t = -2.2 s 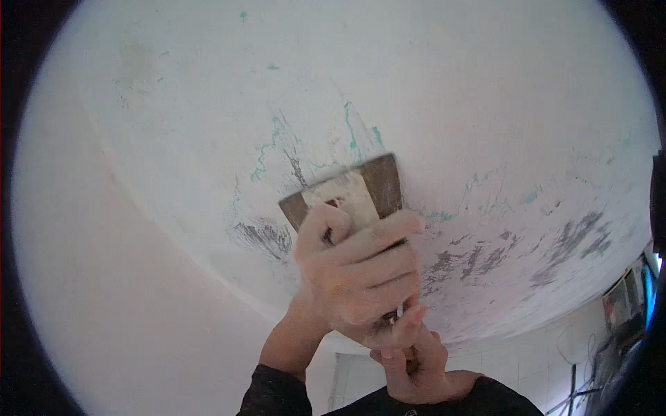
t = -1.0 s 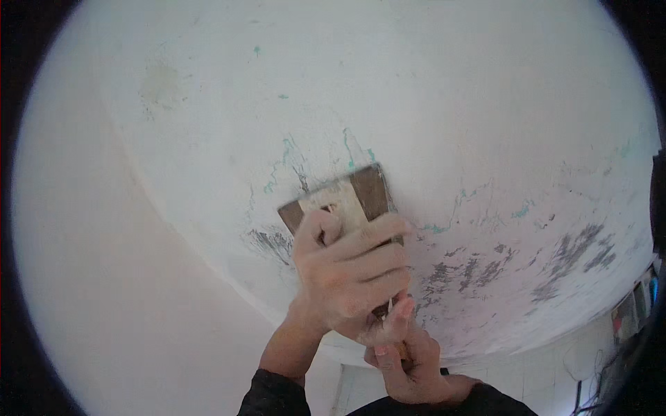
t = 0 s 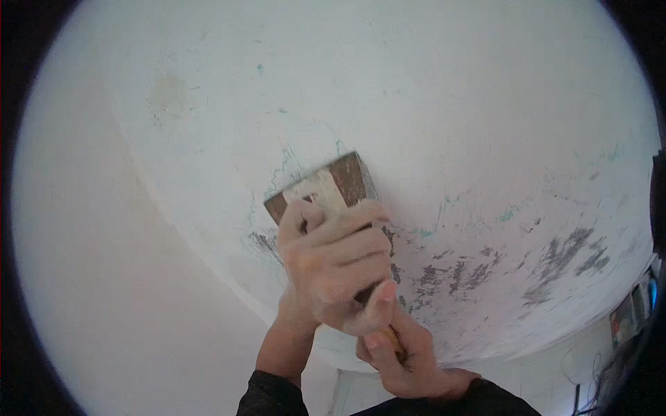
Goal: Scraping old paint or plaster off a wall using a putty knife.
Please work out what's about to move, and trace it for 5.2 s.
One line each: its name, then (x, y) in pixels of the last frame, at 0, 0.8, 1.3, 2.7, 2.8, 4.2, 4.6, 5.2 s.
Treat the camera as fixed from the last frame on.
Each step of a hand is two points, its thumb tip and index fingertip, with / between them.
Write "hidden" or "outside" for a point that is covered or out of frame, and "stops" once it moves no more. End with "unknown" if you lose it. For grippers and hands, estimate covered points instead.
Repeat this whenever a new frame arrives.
metal putty knife with wooden handle: (335, 224) (344, 244) (361, 265) (421, 314) (438, 318) outside outside outside
left hand: (394, 276)/(372, 280) (400, 289)/(383, 288) (403, 307)/(388, 305) (390, 305)/(388, 272) (375, 273)/(351, 217) (353, 402)/(382, 391) outside outside
right hand: (374, 335)/(361, 317) (389, 338)/(374, 309) (384, 351)/(373, 339) (414, 370)/(428, 338) (424, 372)/(436, 343) outside outside outside

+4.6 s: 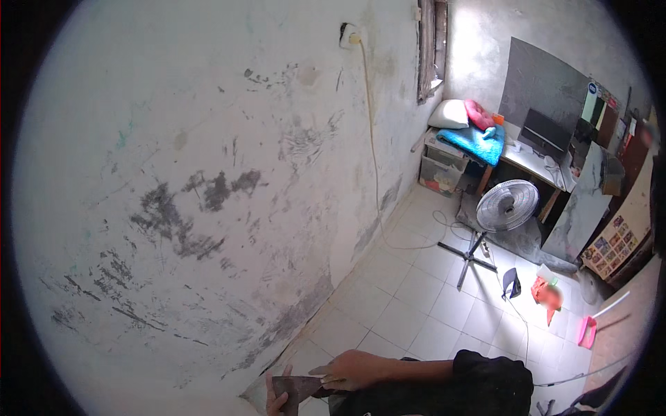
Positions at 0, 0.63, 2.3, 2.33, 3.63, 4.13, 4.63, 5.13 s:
metal putty knife with wooden handle: (301, 387) outside (159, 349) (159, 348) (177, 353) (181, 359) (178, 362) (188, 364)
left hand: (286, 393)/(277, 376) outside/(271, 415) (164, 343)/(161, 352) (164, 342)/(160, 352) (178, 348)/(175, 356) (186, 353)/(182, 363) (184, 354)/(182, 366) (187, 360)/(189, 363)
right hand: (329, 387)/(311, 374) outside (179, 357)/(168, 344) (177, 355)/(170, 343) (192, 356)/(188, 349) (189, 364)/(190, 362) (187, 365)/(188, 363) (200, 369)/(194, 362)

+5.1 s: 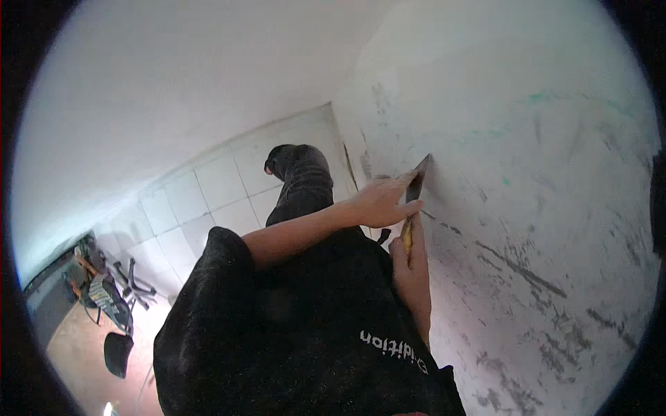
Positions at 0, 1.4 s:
metal putty knife with wooden handle: (414, 193) (472, 233)
left hand: (421, 205)/(413, 171) (466, 273)/(478, 203)
right hand: (399, 240)/(412, 213) (427, 295)/(454, 262)

